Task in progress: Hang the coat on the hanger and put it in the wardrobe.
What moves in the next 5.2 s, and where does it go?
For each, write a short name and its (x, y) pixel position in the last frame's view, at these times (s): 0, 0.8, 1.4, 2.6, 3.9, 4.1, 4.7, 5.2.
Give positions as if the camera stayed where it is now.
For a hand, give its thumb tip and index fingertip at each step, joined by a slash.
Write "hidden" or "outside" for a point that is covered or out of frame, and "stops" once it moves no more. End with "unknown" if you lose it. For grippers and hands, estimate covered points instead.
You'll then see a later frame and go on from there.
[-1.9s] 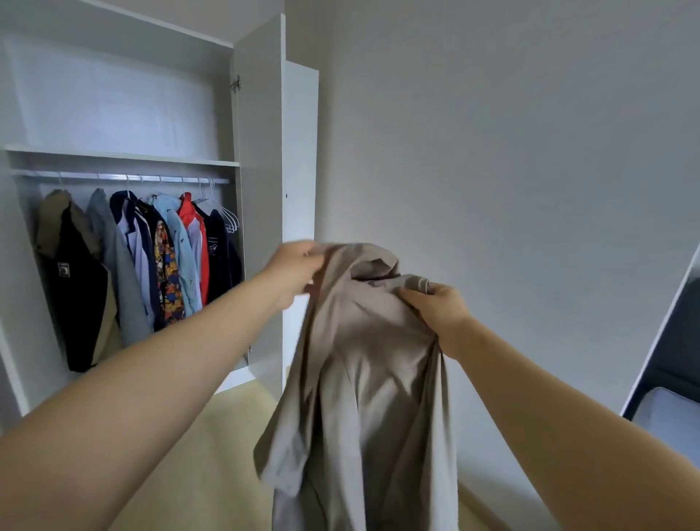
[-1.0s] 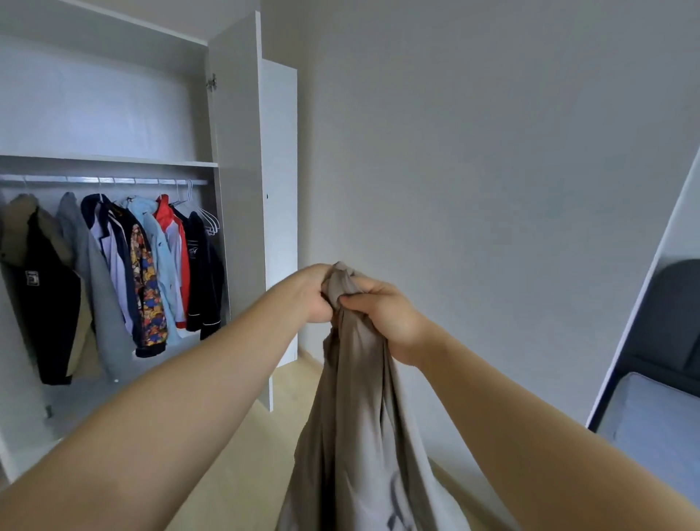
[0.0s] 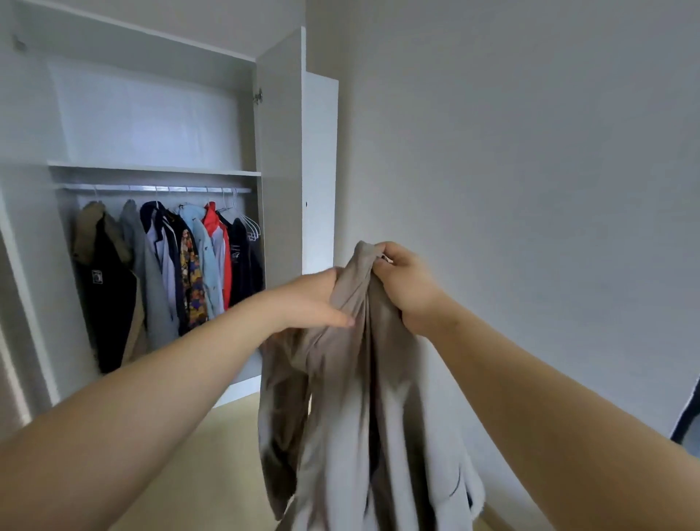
beige zip-up coat: (366, 394) (356, 387) (311, 387) (391, 419) (343, 395) (311, 394) (345, 404) (345, 415)
left hand: (351, 321)/(351, 292) (304, 236)/(321, 222) (280, 214)/(288, 201) (350, 323)/(352, 325) (373, 217)/(377, 229) (339, 231)/(340, 239) (327, 263)/(347, 247) (282, 269)/(299, 262)
right hand: (372, 261)/(358, 261) (392, 287)/(396, 312) (401, 343)/(409, 343) (425, 258)/(419, 266) (355, 345)/(340, 323) (371, 343)/(366, 340) (364, 382)/(368, 358) (405, 295)/(397, 295)

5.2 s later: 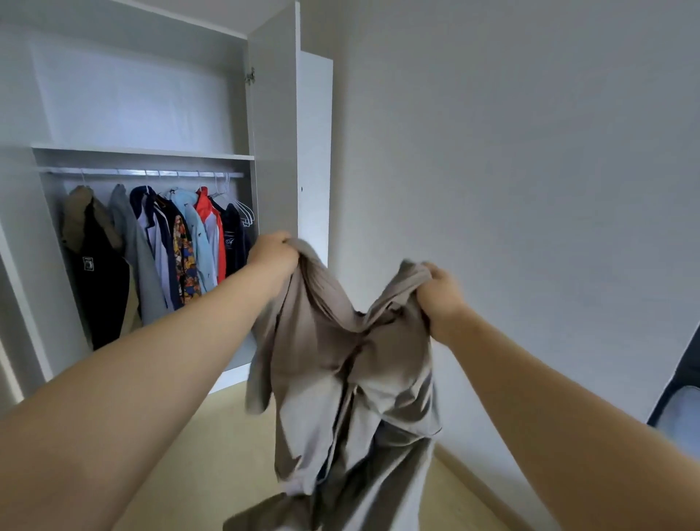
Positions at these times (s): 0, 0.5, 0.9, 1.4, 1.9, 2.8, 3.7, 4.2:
beige zip-up coat: (350, 394) (359, 404) (344, 381) (347, 354) (359, 372) (384, 408) (236, 332) (193, 282)
left hand: (285, 252)/(301, 246) (339, 260)/(338, 269) (338, 248)/(344, 250) (313, 222)/(318, 221) (367, 221)/(376, 224) (348, 347)/(329, 291) (239, 225)/(249, 216) (190, 267)/(184, 274)
right hand: (408, 278)/(401, 278) (371, 267)/(389, 259) (403, 270)/(399, 282) (450, 241)/(438, 248) (391, 263)/(391, 246) (403, 242)/(400, 248) (239, 261)/(237, 258) (214, 210)/(210, 212)

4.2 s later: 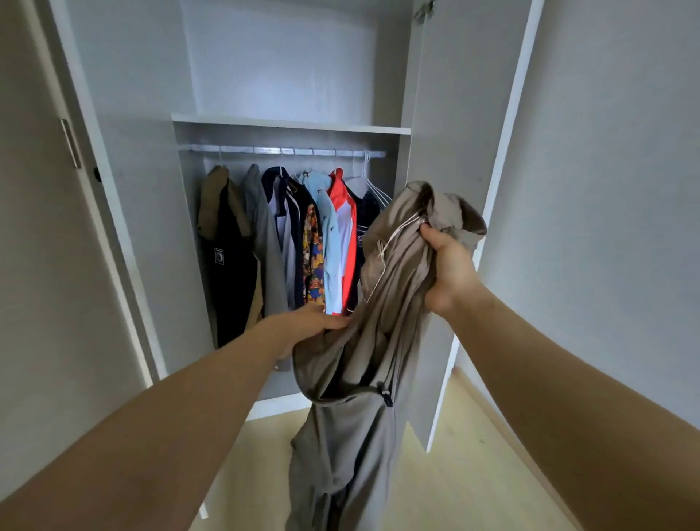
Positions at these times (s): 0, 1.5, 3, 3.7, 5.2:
beige zip-up coat: (366, 361) (311, 219) (327, 204) (318, 225) (269, 253)
white wire hanger: hidden (364, 181) (358, 164) (371, 195) (342, 216)
left hand: (354, 321)/(338, 321) (311, 171)/(310, 169) (320, 169)/(326, 170) (318, 181)/(321, 179) (261, 184)/(268, 183)
right hand: (415, 230)/(399, 230) (344, 194)/(341, 194) (365, 178)/(366, 181) (380, 207)/(378, 208) (349, 213)/(343, 218)

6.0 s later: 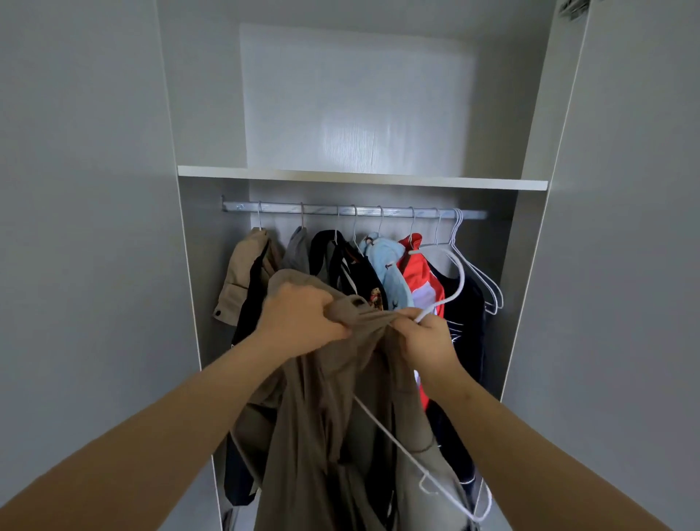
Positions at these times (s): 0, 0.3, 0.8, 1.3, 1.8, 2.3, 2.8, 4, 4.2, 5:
beige zip-up coat: (339, 422) (348, 431) (311, 395) (276, 379) (277, 388) (295, 412) (297, 422) (318, 416) (327, 413) (344, 439)
white wire hanger: (410, 378) (410, 365) (380, 277) (339, 249) (338, 247) (307, 277) (297, 304) (338, 309) (339, 305) (353, 338)
left hand: (348, 324)/(336, 321) (386, 312)/(371, 318) (355, 242)/(357, 244) (318, 215)/(319, 219) (318, 216)/(320, 216) (280, 248)/(283, 243) (265, 287)/(265, 294) (317, 288)/(320, 285) (315, 281)/(320, 276) (336, 315)/(334, 328)
right hand: (393, 323)/(382, 321) (398, 299)/(395, 292) (362, 388)/(357, 357) (346, 384)/(337, 379) (311, 432)/(309, 400) (454, 384)/(440, 379) (456, 339)/(440, 331) (398, 325)/(400, 269) (412, 328)/(418, 327) (395, 341)/(378, 323)

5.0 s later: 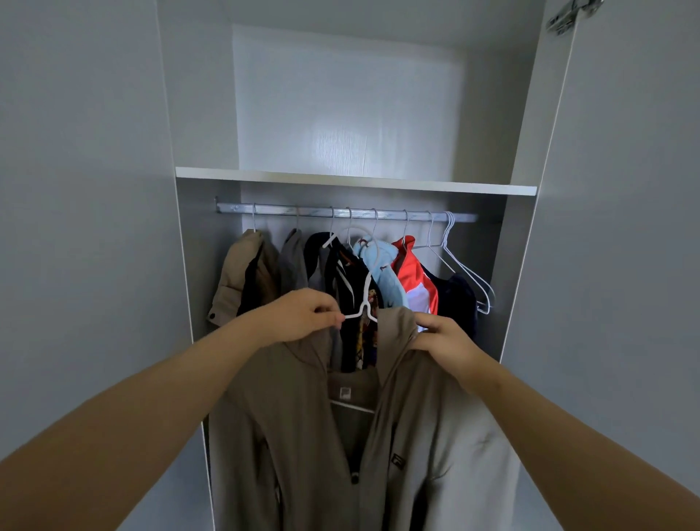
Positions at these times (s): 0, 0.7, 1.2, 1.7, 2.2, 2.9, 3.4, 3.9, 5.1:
beige zip-up coat: (355, 438) (356, 434) (385, 453) (410, 469) (394, 464) (389, 440) (447, 456) (511, 451) (502, 384)
white wire hanger: (361, 339) (378, 312) (396, 328) (410, 360) (414, 340) (386, 306) (457, 339) (516, 371) (504, 341)
left hand: (344, 317)/(342, 330) (355, 280)/(354, 285) (371, 276)/(354, 294) (375, 292)/(376, 284) (393, 323)/(385, 336) (368, 285)/(363, 290) (437, 322)/(441, 318) (453, 319)/(454, 319) (451, 306)/(442, 303)
right hand: (401, 341)/(385, 324) (433, 298)/(433, 300) (437, 315)/(427, 317) (447, 354)/(440, 346) (464, 335)/(461, 321) (458, 301)/(454, 314) (473, 348)/(479, 363) (532, 375)/(539, 384) (522, 344)/(522, 346)

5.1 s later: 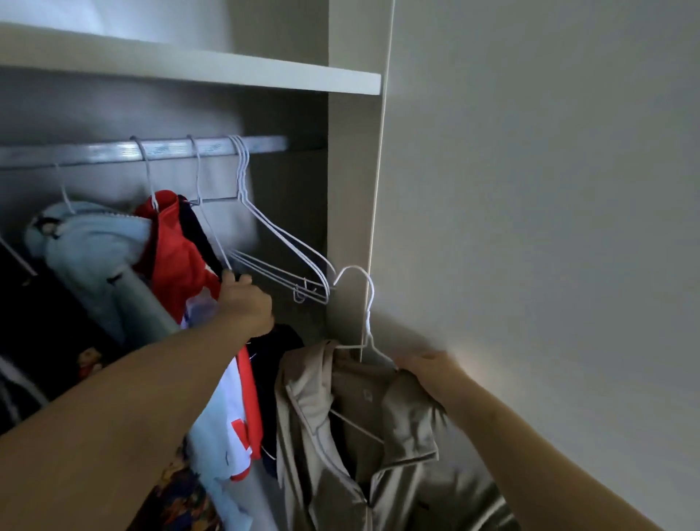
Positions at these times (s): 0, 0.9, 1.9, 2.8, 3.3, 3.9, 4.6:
beige zip-up coat: (377, 454) (374, 459) (305, 385) (336, 344) (291, 339) (260, 299) (284, 315)
white wire hanger: (365, 367) (340, 370) (280, 309) (317, 285) (268, 274) (236, 194) (237, 215)
bunch of empty white hangers: (273, 243) (273, 243) (273, 243) (286, 215) (182, 153) stops
black jacket with white piping on a hanger: (266, 367) (233, 400) (207, 354) (250, 308) (217, 329) (179, 300) (210, 314)
left hand: (274, 309)/(259, 302) (238, 325)/(265, 286) (223, 259)/(241, 228) (291, 217)/(298, 217) (223, 219)/(237, 214) (187, 224)/(200, 212) (225, 240)/(223, 218)
right hand: (390, 361)/(392, 371) (367, 361)/(365, 376) (301, 320)/(296, 324) (335, 297)/(330, 300) (282, 287)/(273, 289) (247, 205)/(239, 202) (239, 244)/(250, 244)

